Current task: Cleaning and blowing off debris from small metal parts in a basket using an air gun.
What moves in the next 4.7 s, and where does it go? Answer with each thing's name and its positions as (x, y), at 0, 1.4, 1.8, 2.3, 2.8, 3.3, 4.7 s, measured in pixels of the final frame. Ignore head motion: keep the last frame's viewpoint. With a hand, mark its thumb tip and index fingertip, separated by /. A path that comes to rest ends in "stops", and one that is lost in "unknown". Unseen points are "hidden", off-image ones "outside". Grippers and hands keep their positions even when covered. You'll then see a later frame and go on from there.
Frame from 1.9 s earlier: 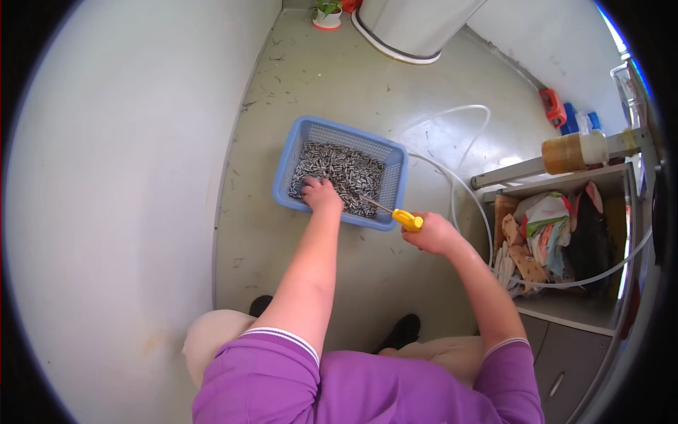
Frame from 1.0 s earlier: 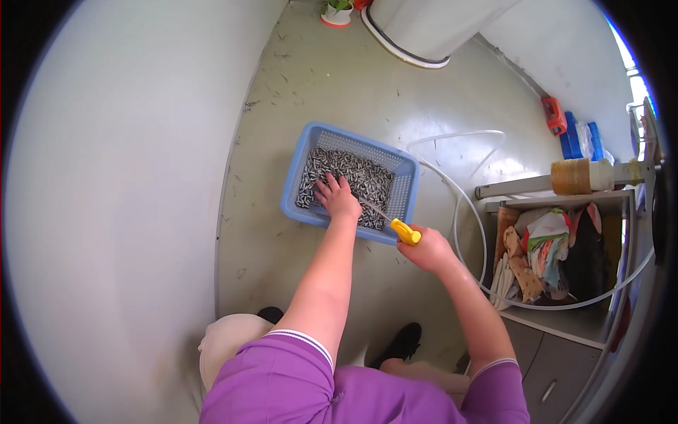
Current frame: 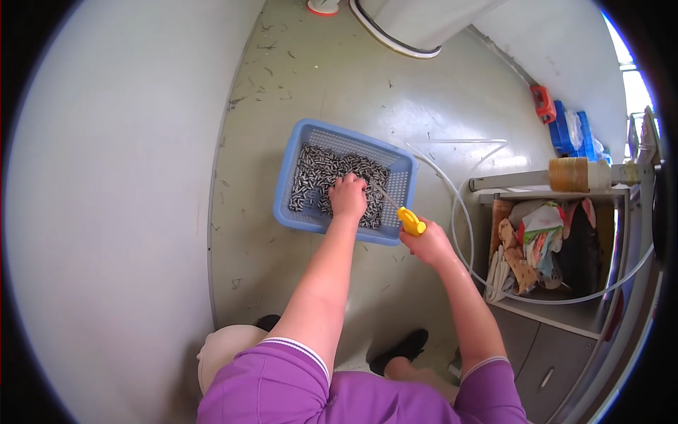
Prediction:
yellow air gun with hose: (411, 222) (436, 256) (437, 248) (439, 254) (431, 249) (419, 247) (420, 245)
left hand: (363, 193)/(362, 190) (354, 220)/(362, 205) (343, 204)/(351, 189) (335, 178)/(336, 171) (348, 190)/(350, 188) (323, 183)/(313, 163) (334, 200)/(324, 196)
right hand: (402, 233)/(406, 228) (430, 269)/(430, 267) (435, 261)/(433, 257) (437, 268)/(437, 264) (431, 265)/(430, 261) (421, 263)/(418, 258) (420, 262)/(419, 259)

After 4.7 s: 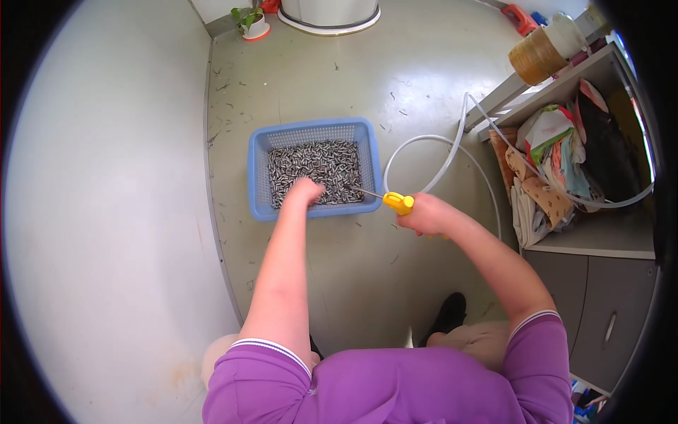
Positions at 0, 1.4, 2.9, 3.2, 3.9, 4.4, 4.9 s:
yellow air gun with hose: (398, 202) (411, 187) (415, 194) (419, 193) (411, 195) (412, 195) (411, 205)
left hand: (319, 190)/(312, 190) (343, 192)/(345, 186) (325, 171)/(328, 164) (350, 169)/(351, 147) (340, 184)/(343, 184) (327, 191)/(330, 188) (321, 192)/(323, 181)
right hand: (402, 220)/(405, 218) (415, 204)/(417, 199) (419, 207)/(421, 202) (420, 206)/(423, 202) (418, 209)/(420, 202) (424, 212)/(423, 204) (425, 222)/(426, 220)

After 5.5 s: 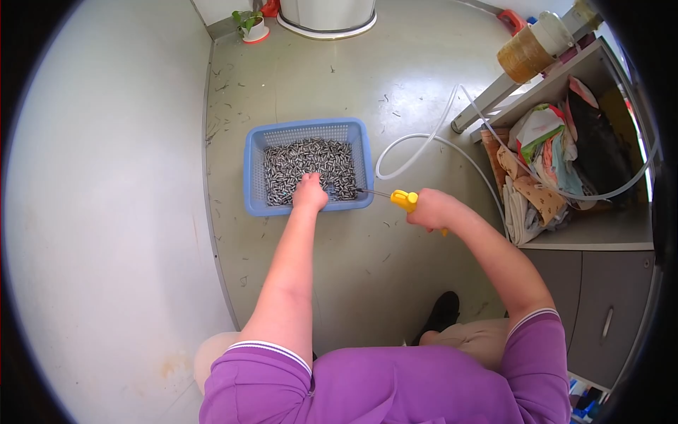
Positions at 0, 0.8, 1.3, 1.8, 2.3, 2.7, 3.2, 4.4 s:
yellow air gun with hose: (405, 199) (396, 197) (390, 196) (376, 198) (378, 191) (383, 185) (389, 182) (388, 191)
left hand: (317, 190)/(317, 178) (329, 190)/(331, 187) (320, 189)/(314, 188) (324, 192)/(313, 186) (320, 191)/(313, 187) (319, 191)/(313, 187) (322, 189)/(311, 186) (301, 150)/(295, 143)
right hand: (414, 218)/(422, 223) (403, 215)/(411, 219) (389, 216)/(397, 217) (376, 220)/(380, 221) (374, 212)/(380, 214) (377, 206)/(384, 209) (382, 201)/(389, 205) (381, 210)/(386, 213)

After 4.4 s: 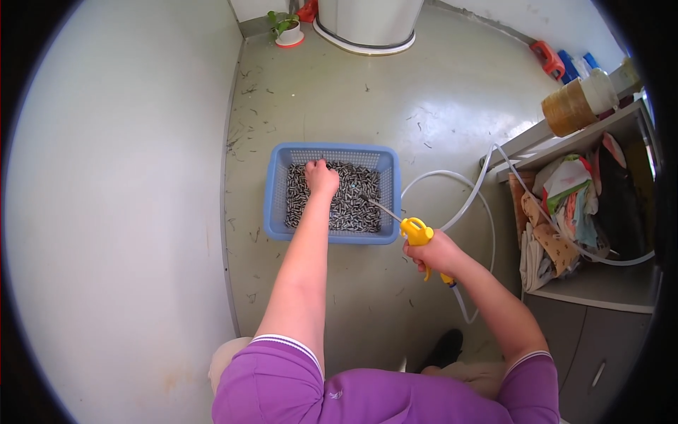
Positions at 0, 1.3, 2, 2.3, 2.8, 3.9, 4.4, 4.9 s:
yellow air gun with hose: (417, 232) (421, 246) (417, 250) (417, 244) (414, 232) (418, 243) (415, 238) (417, 245)
left hand: (331, 170)/(325, 162) (323, 157)/(319, 162) (319, 160)/(317, 163) (293, 157)/(291, 161) (324, 188)/(323, 179) (341, 187)/(340, 179) (322, 186)/(321, 176) (347, 178)/(342, 173)
right hand: (408, 251)/(411, 254) (411, 261)/(414, 265) (407, 266)/(410, 269) (406, 261)/(408, 263) (407, 251)/(410, 252) (410, 259)/(413, 262) stops

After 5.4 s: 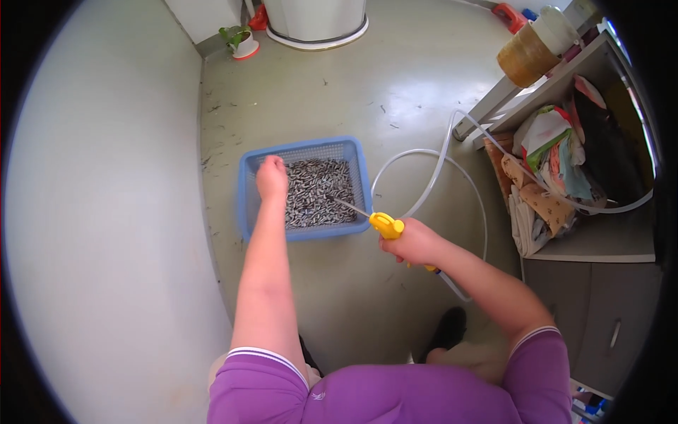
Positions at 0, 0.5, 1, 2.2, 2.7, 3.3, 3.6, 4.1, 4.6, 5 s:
yellow air gun with hose: (387, 226) (368, 226) (352, 246) (367, 234) (377, 210) (354, 215) (347, 213) (347, 208) (344, 196) (345, 192)
pile of small metal parts: (314, 193) (314, 193) (314, 195) (311, 194) (309, 194) (299, 193) stops
left hand: (279, 159)/(276, 161) (255, 188)/(252, 185) (289, 182)/(285, 178) (279, 221)/(291, 214) (282, 220)/(298, 209) (263, 205)/(273, 198) (268, 209)/(271, 193) (305, 228)/(308, 223) (305, 224)/(297, 201) (303, 214)/(291, 189)
right hand: (383, 246)/(387, 245) (362, 247)/(368, 244) (340, 259)/(348, 257) (360, 256)/(370, 259) (373, 234)/(383, 236) (352, 238)/(358, 241) (346, 236)/(353, 238) (344, 231)/(347, 233) (337, 218)/(342, 222) (337, 214)/(341, 217)

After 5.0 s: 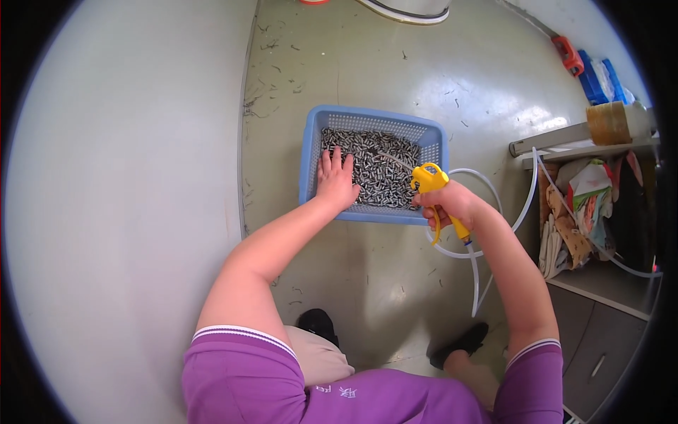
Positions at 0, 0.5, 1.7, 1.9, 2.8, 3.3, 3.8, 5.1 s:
yellow air gun with hose: (430, 180) (425, 184) (414, 193) (419, 194) (407, 198) (420, 206) (423, 208) (443, 208)
left hand: (356, 186)/(348, 156) (339, 154)/(340, 147) (345, 124)/(348, 127) (342, 125)/(346, 128) (288, 90)/(278, 83) (344, 167)/(339, 156) (339, 171)/(332, 174) (370, 154)/(373, 144)
right hand: (418, 201)/(418, 205) (413, 202)/(412, 206) (400, 205)/(397, 210) (402, 206)/(400, 211) (391, 214)/(390, 218) (404, 223)/(408, 225) (408, 224)/(413, 229) (433, 226)/(440, 231)

